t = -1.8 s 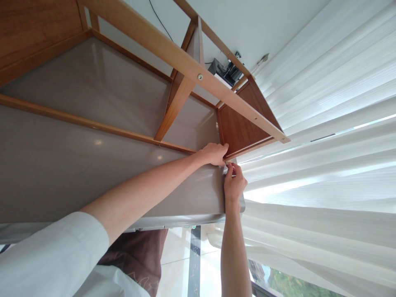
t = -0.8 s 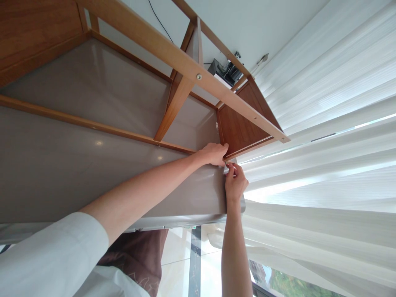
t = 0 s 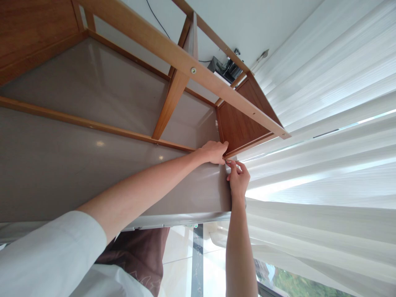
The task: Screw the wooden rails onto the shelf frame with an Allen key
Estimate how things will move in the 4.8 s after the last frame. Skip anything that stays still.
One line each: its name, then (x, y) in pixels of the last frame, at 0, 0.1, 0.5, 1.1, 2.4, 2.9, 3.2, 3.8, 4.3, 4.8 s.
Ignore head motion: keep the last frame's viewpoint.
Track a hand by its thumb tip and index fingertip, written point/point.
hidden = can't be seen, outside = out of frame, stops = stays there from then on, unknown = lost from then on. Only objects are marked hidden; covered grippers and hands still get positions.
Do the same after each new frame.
small metal Allen key: (230, 163) (230, 162) (230, 162) (230, 163) (229, 163) (229, 167) (228, 169) (228, 167) (231, 168) (228, 172)
wooden shelf frame with rails: (179, 79) (179, 79) (179, 79) (179, 79) (180, 80) (180, 80) (179, 81) (172, 82) (167, 84) (172, 86)
left hand: (224, 162)/(226, 150) (224, 162)/(226, 150) (225, 162)/(225, 150) (224, 162)/(226, 150) (223, 162)/(225, 150) (223, 161)/(225, 151) (223, 161)/(225, 151) (229, 161)/(225, 150) (228, 161)/(224, 151) (219, 162)/(218, 159)

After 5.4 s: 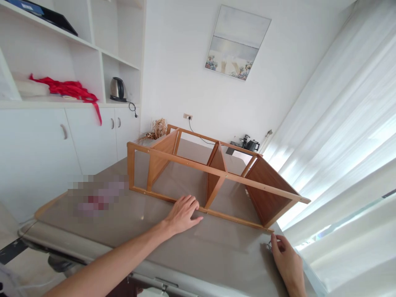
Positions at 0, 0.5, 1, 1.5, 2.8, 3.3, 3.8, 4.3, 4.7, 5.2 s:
small metal Allen key: (270, 244) (226, 213) (219, 204) (218, 202) (212, 210) (210, 213) stops
left hand: (201, 218)/(197, 211) (206, 219)/(201, 205) (206, 214)/(202, 207) (205, 212)/(203, 206) (205, 211)/(205, 203) stops
right hand: (270, 235)/(272, 239) (224, 205)/(226, 211) (220, 198)/(221, 204) (219, 197)/(219, 204) (215, 205)/(217, 211) (212, 212)/(212, 216) (211, 210)/(212, 215) (209, 211)/(209, 214) (211, 212)/(212, 213) (209, 216)/(212, 220)

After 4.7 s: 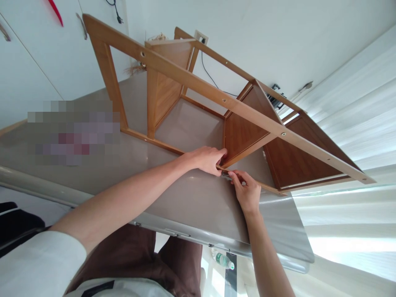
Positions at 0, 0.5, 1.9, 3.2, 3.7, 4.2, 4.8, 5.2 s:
right hand: (231, 173)/(231, 174) (228, 177)/(228, 180) (231, 178)/(225, 177) (227, 177)/(224, 176) (226, 176)/(222, 174) (227, 176)/(224, 174) (228, 177)/(229, 178) (227, 179)/(225, 177)

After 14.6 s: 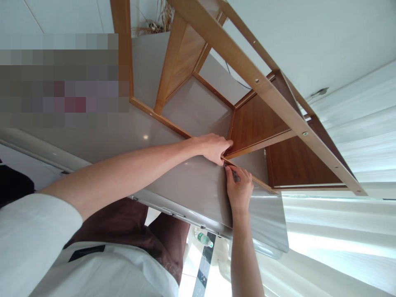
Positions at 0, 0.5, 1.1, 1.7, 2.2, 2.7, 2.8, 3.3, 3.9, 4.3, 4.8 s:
small metal Allen key: (226, 165) (227, 167) (228, 166) (227, 166) (227, 164) (226, 163) (226, 163) (225, 164) (226, 164) (226, 167) (243, 164)
right hand: (230, 168)/(228, 167) (230, 169)/(227, 169) (234, 170)/(228, 167) (234, 171)/(228, 165) (235, 173)/(227, 165) (235, 173)/(227, 165) (235, 173)/(226, 165) (234, 173)/(225, 163) (232, 170)/(228, 165) (232, 170)/(228, 167) (247, 170)/(245, 168)

